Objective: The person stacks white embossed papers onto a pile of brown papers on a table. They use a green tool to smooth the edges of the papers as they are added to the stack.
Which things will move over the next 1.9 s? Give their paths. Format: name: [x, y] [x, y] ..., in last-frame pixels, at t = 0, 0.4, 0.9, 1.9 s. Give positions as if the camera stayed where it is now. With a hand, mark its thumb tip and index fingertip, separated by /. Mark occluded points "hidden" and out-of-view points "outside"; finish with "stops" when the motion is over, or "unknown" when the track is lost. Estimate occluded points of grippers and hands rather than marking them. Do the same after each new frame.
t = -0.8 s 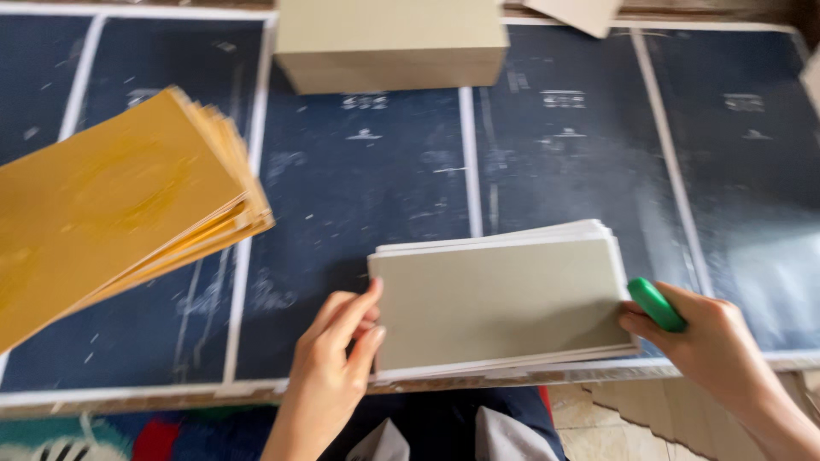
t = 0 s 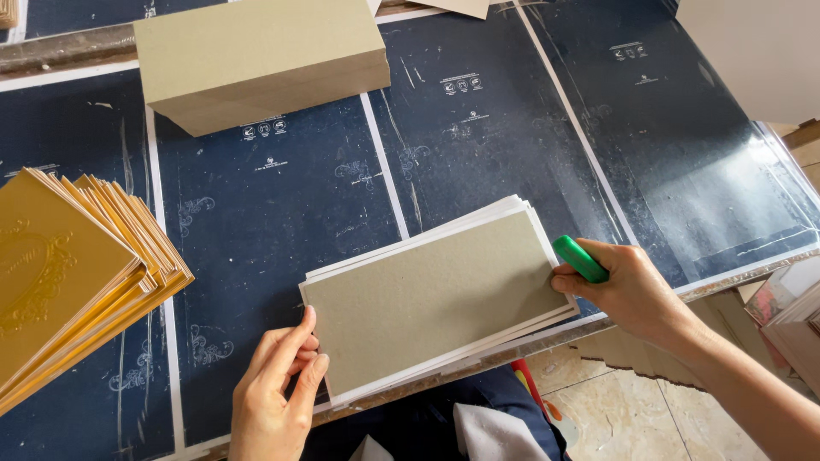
green smoothing tool: [580, 259] [348, 324] [339, 294] [559, 64]
left hand: [320, 358]/[313, 312] [324, 357]/[302, 304] [328, 355]/[287, 291] [328, 351]/[298, 299]
right hand: [556, 281]/[567, 284] [431, 350]/[374, 304] [381, 316]/[364, 279] [560, 85]/[571, 56]

